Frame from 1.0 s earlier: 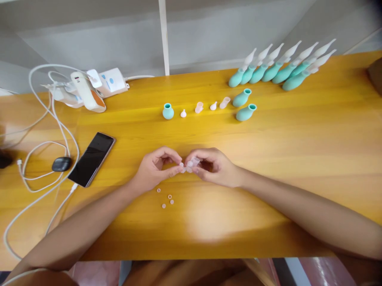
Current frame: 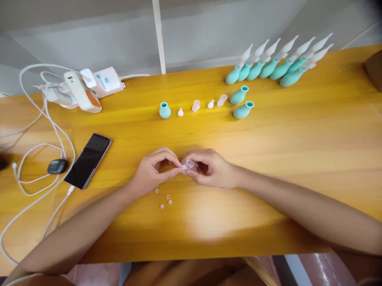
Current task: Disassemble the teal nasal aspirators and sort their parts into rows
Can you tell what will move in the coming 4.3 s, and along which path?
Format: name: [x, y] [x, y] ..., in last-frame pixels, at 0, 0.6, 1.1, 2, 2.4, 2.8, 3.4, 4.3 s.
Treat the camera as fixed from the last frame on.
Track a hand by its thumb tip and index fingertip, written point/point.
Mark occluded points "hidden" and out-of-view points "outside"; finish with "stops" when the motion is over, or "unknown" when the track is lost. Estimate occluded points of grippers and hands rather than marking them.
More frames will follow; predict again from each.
clear plastic tube: [189, 164] [190, 155] [190, 155] [174, 162] [172, 157] [173, 157] [174, 159] [174, 162]
white nozzle tip: [182, 169] [182, 169] [182, 169] [182, 169] [181, 168] [186, 158] [187, 159] [185, 162]
small translucent cap: [184, 167] [188, 154] [187, 152] [176, 154] [172, 155] [175, 156] [176, 156] [176, 160]
left hand: [183, 171]/[181, 168] [177, 164]/[188, 155] [176, 162]/[187, 154] [181, 167]/[179, 160] [176, 159]/[170, 151] [179, 162]/[172, 157] [180, 164]/[171, 159] [181, 168]/[171, 164]
right hand: [187, 172]/[185, 172] [187, 160]/[188, 163] [188, 158]/[188, 163] [184, 166]/[178, 165] [186, 171]/[181, 166] [186, 161]/[184, 157] [187, 163]/[189, 158] [188, 165]/[187, 161]

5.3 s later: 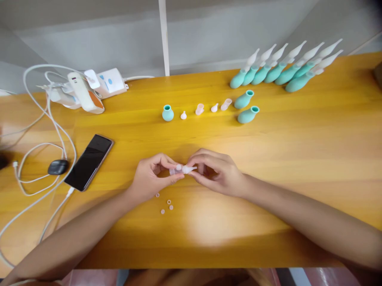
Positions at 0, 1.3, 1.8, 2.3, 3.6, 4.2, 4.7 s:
teal aspirator bulb: [248, 116] [248, 116] [245, 115] hidden [169, 165] stops
clear plastic tube: [176, 170] hidden [244, 102] hidden [186, 162] stops
white nozzle tip: [187, 169] hidden [254, 102] hidden [195, 161] stops
small translucent cap: [179, 168] hidden hidden hidden [188, 158] stops
left hand: [184, 177]/[172, 173] [173, 165]/[179, 171] [174, 164]/[179, 172] [180, 170]/[179, 157] [178, 167]/[179, 161] stops

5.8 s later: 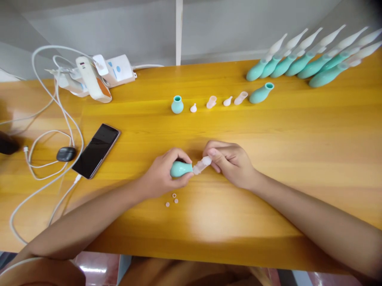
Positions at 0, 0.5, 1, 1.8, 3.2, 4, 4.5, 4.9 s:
teal aspirator bulb: [180, 169] [178, 166] [176, 164] [181, 173] [179, 173] [179, 169] [182, 158] [180, 158]
clear plastic tube: [199, 167] [195, 163] [193, 162] [197, 172] [196, 172] [195, 167] [203, 154] [200, 153]
white nozzle tip: [207, 160] [206, 160] [203, 166] [206, 173] [205, 172] [204, 166] [214, 153] [210, 151]
small translucent cap: hidden [197, 159] [195, 161] [197, 170] [196, 170] hidden hidden [197, 149]
left hand: [191, 176]/[189, 166] [190, 171]/[183, 162] [192, 169]/[183, 159] [194, 181]/[190, 172] [194, 180]/[185, 171] [196, 179]/[188, 161] [158, 137]/[170, 141] [167, 144]/[175, 146]
right hand: [206, 152]/[212, 172] [208, 154]/[213, 173] [206, 164]/[220, 180] [205, 174]/[222, 183] [204, 171]/[221, 183] [205, 163]/[219, 180] [215, 145]/[221, 170] [211, 150]/[211, 165]

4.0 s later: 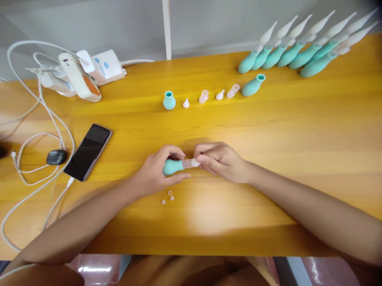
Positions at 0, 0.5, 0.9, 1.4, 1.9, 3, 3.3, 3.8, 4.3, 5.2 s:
teal aspirator bulb: [173, 167] [175, 155] [173, 156] [226, 120] [312, 64] [309, 60] stops
clear plastic tube: [187, 164] [196, 150] [192, 150] [257, 105] [340, 46] [335, 41] stops
white nozzle tip: [196, 162] [206, 148] [202, 147] [274, 97] [354, 34] [353, 27] [352, 23] stops
white nozzle tip: [220, 95] [220, 95] [220, 95] [220, 95] [220, 95] [220, 95] [215, 97] [211, 118] [207, 140] [185, 162]
small translucent ring: [170, 193] [170, 193] [170, 193] [170, 193] [170, 193] [170, 193] [170, 193] [170, 193] [170, 193] [179, 163]
left hand: [190, 176]/[182, 158] [148, 136]/[163, 139] [159, 142]/[168, 143] [165, 145]/[173, 147] [169, 150]/[176, 152] [172, 154]/[177, 154] [173, 156]/[177, 156] [172, 194]/[176, 197] [164, 201]/[169, 195] [178, 164]/[177, 165]
right hand: [198, 159]/[213, 175] [207, 140]/[214, 166] [203, 146]/[204, 161] [261, 97]/[259, 113] [346, 25]/[357, 31] [262, 75]/[252, 68] [221, 94]/[219, 94] [204, 134]/[203, 133] [208, 140]/[210, 137] [190, 158]/[191, 163]

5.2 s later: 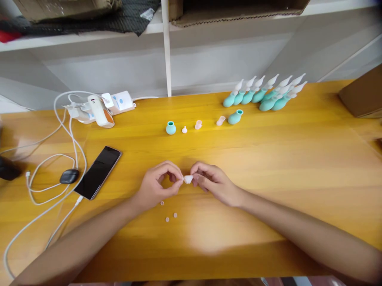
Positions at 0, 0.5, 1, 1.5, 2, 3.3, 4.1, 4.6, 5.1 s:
white nozzle tip: [188, 179] [187, 180] [186, 181] [187, 178] [186, 179] [187, 177] [198, 164] stops
clear plastic tube: [198, 125] [198, 125] [198, 125] [198, 125] [198, 125] [198, 125] [198, 125] [203, 149] [189, 185]
small translucent cap: [175, 214] [175, 214] [175, 214] [175, 214] [175, 214] [175, 214] [176, 209] [179, 187] [181, 179]
left hand: [182, 181]/[181, 181] [183, 184]/[182, 184] [184, 185]/[181, 185] [184, 181]/[179, 180] [185, 184]/[180, 181] [177, 172]/[174, 178] [177, 214]/[176, 210] [177, 191]/[178, 190] [182, 181]/[182, 176]
right hand: [192, 175]/[193, 180] [191, 175]/[191, 182] [191, 176]/[192, 183] [192, 175]/[192, 181] [191, 176]/[191, 183] [193, 173]/[192, 179] [207, 128]/[195, 120] [200, 155]/[200, 154] [185, 190]/[186, 187]

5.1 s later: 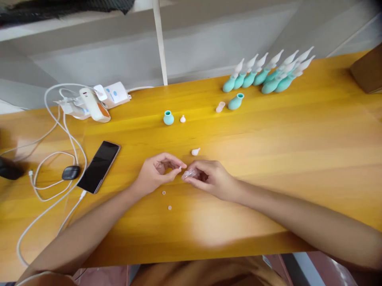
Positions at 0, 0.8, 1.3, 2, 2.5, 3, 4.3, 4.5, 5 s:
clear plastic tube: [189, 174] [193, 173] [193, 174] [194, 175] [194, 175] [193, 176] [169, 166] [170, 164] [173, 160]
small translucent cap: [180, 168] [187, 173] [187, 175] [188, 177] [188, 177] [188, 177] hidden hidden hidden
left hand: [182, 170]/[181, 166] [185, 177]/[186, 175] [185, 179]/[185, 176] [185, 181]/[186, 179] [186, 181]/[186, 177] [186, 180]/[186, 177] [175, 174]/[180, 161] [170, 171]/[179, 158] [178, 163]/[180, 161]
right hand: [185, 179]/[186, 177] [184, 181]/[190, 180] [185, 182]/[190, 179] [185, 185]/[189, 181] [185, 185]/[190, 182] [185, 186]/[191, 181] [210, 146]/[204, 145] [209, 155]/[199, 145] [198, 161]/[196, 158]

